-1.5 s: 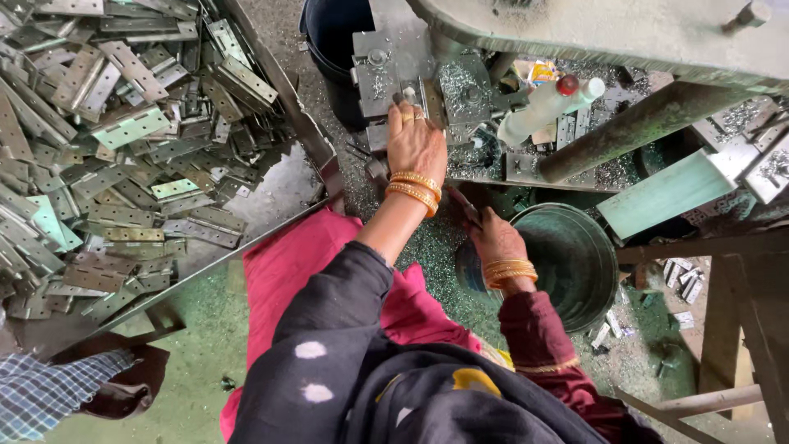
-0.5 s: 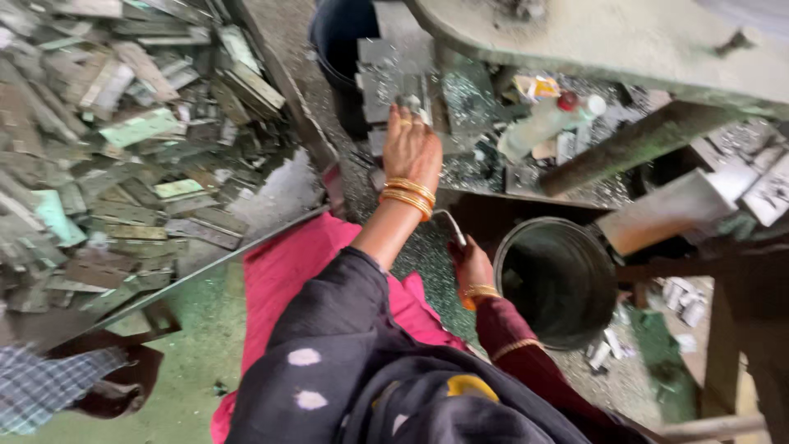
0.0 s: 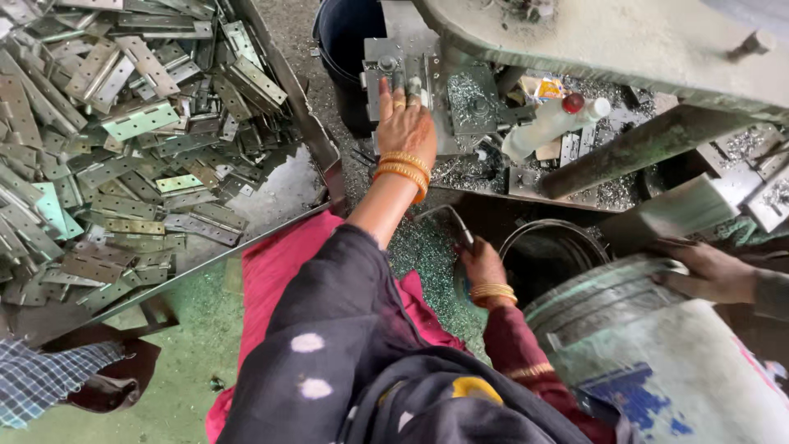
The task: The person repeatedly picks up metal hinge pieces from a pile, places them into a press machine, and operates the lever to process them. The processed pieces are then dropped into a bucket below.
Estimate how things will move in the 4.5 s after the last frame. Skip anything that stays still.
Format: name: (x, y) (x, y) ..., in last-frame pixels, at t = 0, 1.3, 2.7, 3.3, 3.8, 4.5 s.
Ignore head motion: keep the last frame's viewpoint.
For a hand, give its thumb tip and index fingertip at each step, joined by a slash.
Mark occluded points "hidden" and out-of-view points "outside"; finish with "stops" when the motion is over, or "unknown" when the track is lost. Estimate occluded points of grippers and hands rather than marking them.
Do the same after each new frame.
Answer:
steel hinge: (422, 76) (428, 129) (413, 68) (415, 67) (421, 58) (421, 58)
steel hinge: (201, 228) (201, 228) (201, 228) (201, 228) (196, 226) (201, 208)
left hand: (427, 113)/(419, 104) (437, 157)/(418, 142) (426, 110)/(420, 92) (418, 113)/(415, 90) (256, 224)/(198, 213) (217, 221)/(213, 219)

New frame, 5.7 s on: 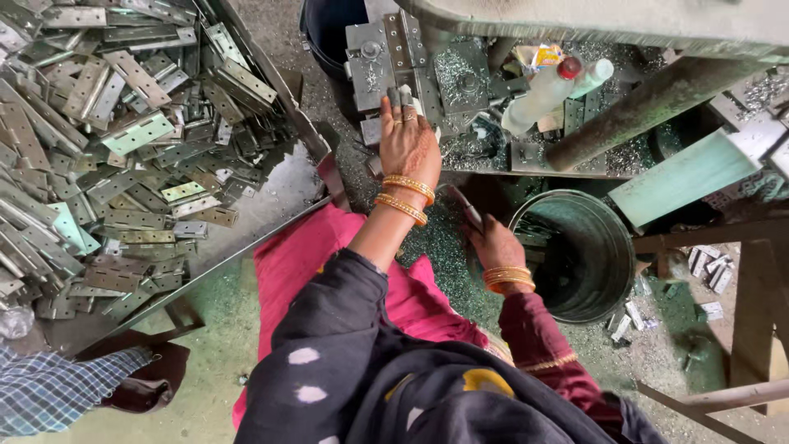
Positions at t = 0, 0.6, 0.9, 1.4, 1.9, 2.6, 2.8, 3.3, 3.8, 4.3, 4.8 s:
steel hinge: (417, 95) (400, 70) (404, 55) (399, 53) (442, 132) (409, 111) (407, 91) (404, 72) (405, 73) (399, 62) (380, 64)
left hand: (433, 129)/(414, 109) (418, 104)/(403, 79) (413, 97)/(402, 89) (410, 85)/(400, 73) (443, 146)/(442, 130) (422, 139)/(413, 129) (419, 123)/(408, 111) (418, 112)/(404, 99) (425, 110)/(412, 97) (417, 104)/(411, 97) (402, 107)/(387, 81)
right hand: (468, 228)/(480, 227) (457, 227)/(465, 226) (465, 230)/(475, 229) (465, 239)/(468, 231) (476, 225)/(490, 221) (460, 218)/(480, 209) (466, 223)/(481, 213) (462, 234)/(470, 231) (465, 236)/(477, 238) (460, 233)/(469, 232) (470, 229)/(485, 229)

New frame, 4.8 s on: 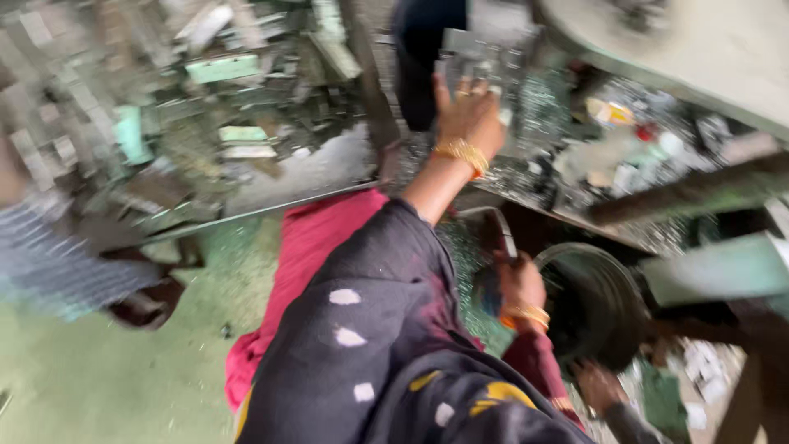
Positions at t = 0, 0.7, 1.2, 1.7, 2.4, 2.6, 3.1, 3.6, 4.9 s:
bent metal press lever: (499, 218) (518, 223) (501, 219) (498, 221) (500, 227) (492, 228) (495, 224) (501, 225) (511, 225)
steel hinge: (496, 72) (521, 64) (521, 64) (521, 64) hidden hidden hidden hidden hidden
steel hinge: hidden (263, 153) (271, 166) (500, 115) (509, 105) (507, 91) (512, 73) (507, 87) (547, 90)
left hand: (500, 118)/(493, 90) (285, 173)/(260, 142) (291, 183)/(275, 166) (512, 145)/(495, 127) (507, 138)/(496, 131) (511, 129)/(502, 116) (501, 120)/(497, 112) (498, 123)/(495, 112) (540, 121)/(549, 107)
right hand: (506, 255)/(518, 260) (509, 258)/(523, 262) (496, 254)/(509, 257) (492, 254)/(505, 257) (498, 259)/(511, 263) (490, 254)/(501, 258) (487, 260)/(496, 261) (501, 262)/(514, 266) (509, 255)/(524, 258)

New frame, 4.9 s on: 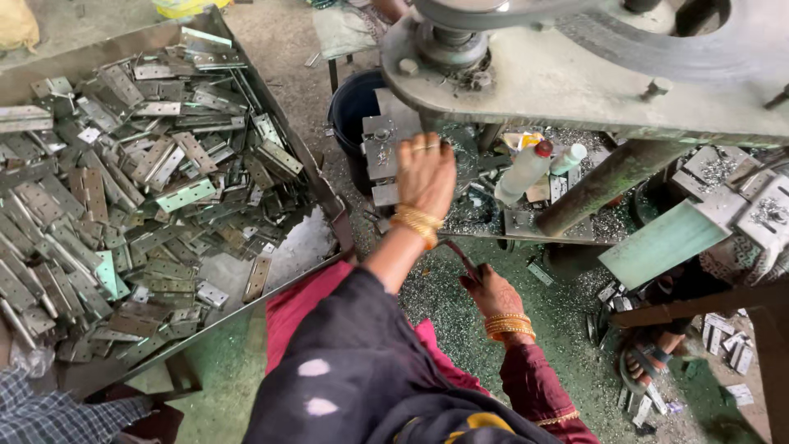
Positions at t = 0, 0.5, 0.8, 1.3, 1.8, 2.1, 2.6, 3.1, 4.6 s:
steel hinge: (430, 138) (422, 162) (418, 148) (413, 145) (410, 130) (407, 132) (410, 124) (405, 135) (405, 135)
brownish steel hinge: (256, 277) (256, 277) (256, 277) (256, 277) (256, 277) (256, 277) (256, 277) (252, 270) (347, 253)
left hand: (436, 162)/(439, 149) (424, 191)/(416, 184) (431, 181)/(415, 175) (422, 174)/(413, 168) (418, 170)/(412, 163) (417, 176)/(408, 166) (414, 147)/(407, 142) (281, 275)/(259, 266) (337, 272)/(339, 251)
right hand: (462, 278)/(479, 277) (460, 277)/(477, 273) (454, 276)/(462, 279) (453, 285)/(461, 287) (452, 277)/(462, 282) (454, 282)/(463, 283) (452, 278)/(465, 284) (485, 276)/(493, 263) (423, 272)/(435, 238)

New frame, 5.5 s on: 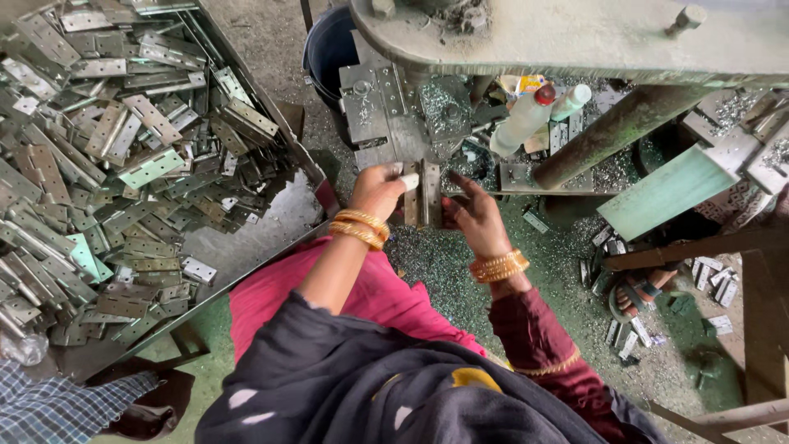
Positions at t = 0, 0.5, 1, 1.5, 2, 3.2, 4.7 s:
bent metal press lever: (459, 208) (453, 204) (447, 223) (452, 220) (450, 218) (453, 219) (444, 216)
brownish steel hinge: (422, 195) (411, 131) (403, 129) (401, 113) (394, 92) (396, 94) (403, 116)
left hand: (419, 172)/(419, 168) (418, 164)/(410, 158) (415, 150)/(405, 144) (403, 148)/(396, 142) (402, 133)/(396, 126) (416, 132)/(397, 118) (418, 150)/(408, 136)
right hand: (448, 202)/(453, 173) (460, 234)/(471, 215) (455, 250)/(469, 250) (455, 246)/(468, 246) (459, 249)/(470, 248) (460, 247)/(475, 245) (450, 244)/(461, 242)

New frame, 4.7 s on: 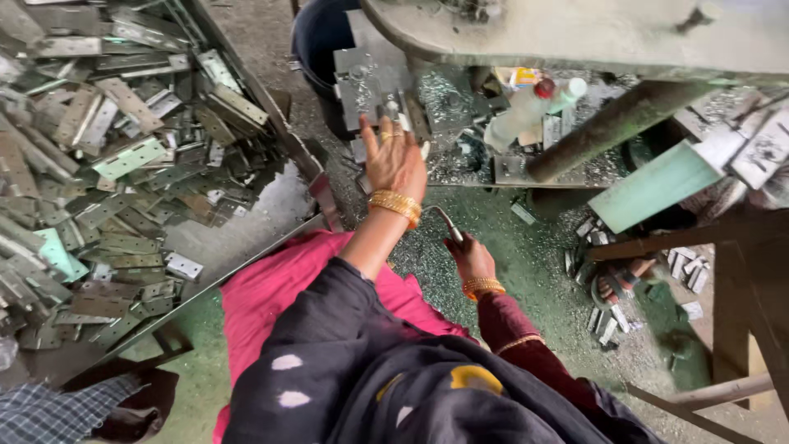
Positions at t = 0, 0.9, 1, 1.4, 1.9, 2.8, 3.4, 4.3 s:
brownish steel hinge: (407, 116) (406, 113) (402, 102) (398, 90) stops
steel hinge: hidden hidden hidden hidden hidden (208, 237) (318, 131) (407, 122)
left hand: (422, 151)/(412, 136) (416, 138)/(407, 120) (405, 139)/(399, 133) (411, 136)/(404, 122) (364, 161)/(356, 136) (227, 261)/(218, 271) (330, 189)/(339, 175) (422, 148)/(409, 139)
right hand: (450, 246)/(460, 244) (450, 248)/(460, 248) (458, 248)/(468, 247) (458, 253)/(470, 253) (462, 255)/(474, 252) (462, 252)/(477, 250) (459, 257)/(472, 252) (457, 249)/(470, 250)

